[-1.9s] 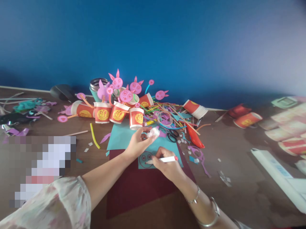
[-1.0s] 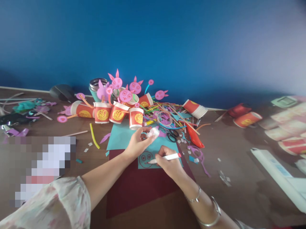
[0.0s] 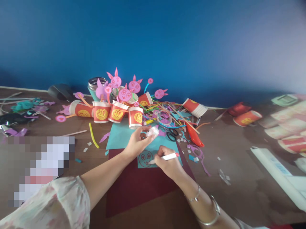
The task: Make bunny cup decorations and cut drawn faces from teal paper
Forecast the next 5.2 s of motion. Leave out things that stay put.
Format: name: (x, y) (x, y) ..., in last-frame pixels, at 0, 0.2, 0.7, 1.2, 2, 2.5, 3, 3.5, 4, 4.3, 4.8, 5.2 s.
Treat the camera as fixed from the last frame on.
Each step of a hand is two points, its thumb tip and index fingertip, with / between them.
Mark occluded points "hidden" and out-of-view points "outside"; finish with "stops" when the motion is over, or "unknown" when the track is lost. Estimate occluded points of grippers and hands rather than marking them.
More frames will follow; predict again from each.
white marker with red end: (164, 158) (164, 158) (164, 158) (164, 158) (164, 157) (163, 158) (164, 157) (171, 149) (166, 151) (164, 151) (166, 151) (167, 150)
right hand: (156, 156)/(161, 160) (156, 155)/(162, 160) (155, 156)/(160, 160) (154, 156)/(160, 160) (155, 155)/(160, 160) (153, 154)/(160, 160) (155, 154)/(161, 160) (163, 143)/(167, 151) (156, 147)/(162, 152) (154, 148)/(160, 153) (156, 147)/(163, 153) (157, 146)/(163, 152)

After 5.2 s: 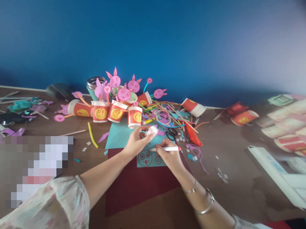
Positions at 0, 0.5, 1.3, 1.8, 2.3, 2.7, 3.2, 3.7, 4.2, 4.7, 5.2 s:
white marker with red end: (166, 149) (166, 150) (167, 153) (162, 157) (160, 152) (161, 152) (161, 152) (160, 151) (158, 153) (158, 153) (177, 142)
right hand: (157, 145)/(162, 151) (156, 147)/(163, 152) (157, 150)/(162, 155) (153, 155)/(159, 159) (150, 149)/(157, 153) (150, 149)/(157, 154) (150, 149)/(157, 154) (149, 148)/(155, 153) (147, 150)/(154, 153) (146, 152)/(153, 155) (171, 135)/(172, 141)

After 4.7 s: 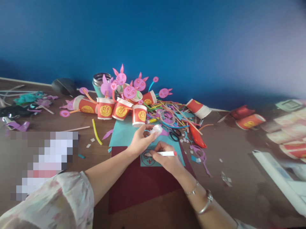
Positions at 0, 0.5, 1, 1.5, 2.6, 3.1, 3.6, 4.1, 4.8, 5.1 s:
white marker with red end: (162, 153) (182, 142) (194, 146) (179, 159) stops
right hand: (150, 151)/(157, 155) (176, 135)/(176, 141) (182, 140)/(186, 146) (167, 154)/(174, 161) (166, 154)/(172, 159) (166, 154)/(172, 160) (167, 155)/(173, 160) (166, 154)/(172, 159) (169, 153)/(174, 160) (169, 155)/(175, 161)

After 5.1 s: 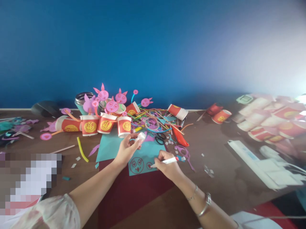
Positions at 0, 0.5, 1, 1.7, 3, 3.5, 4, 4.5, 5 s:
white marker with red end: (165, 162) (165, 162) (167, 160) (164, 160) (170, 158) stops
right hand: (156, 159)/(162, 164) (156, 159)/(161, 164) (156, 157)/(161, 162) (154, 157)/(159, 162) (161, 155)/(166, 160) stops

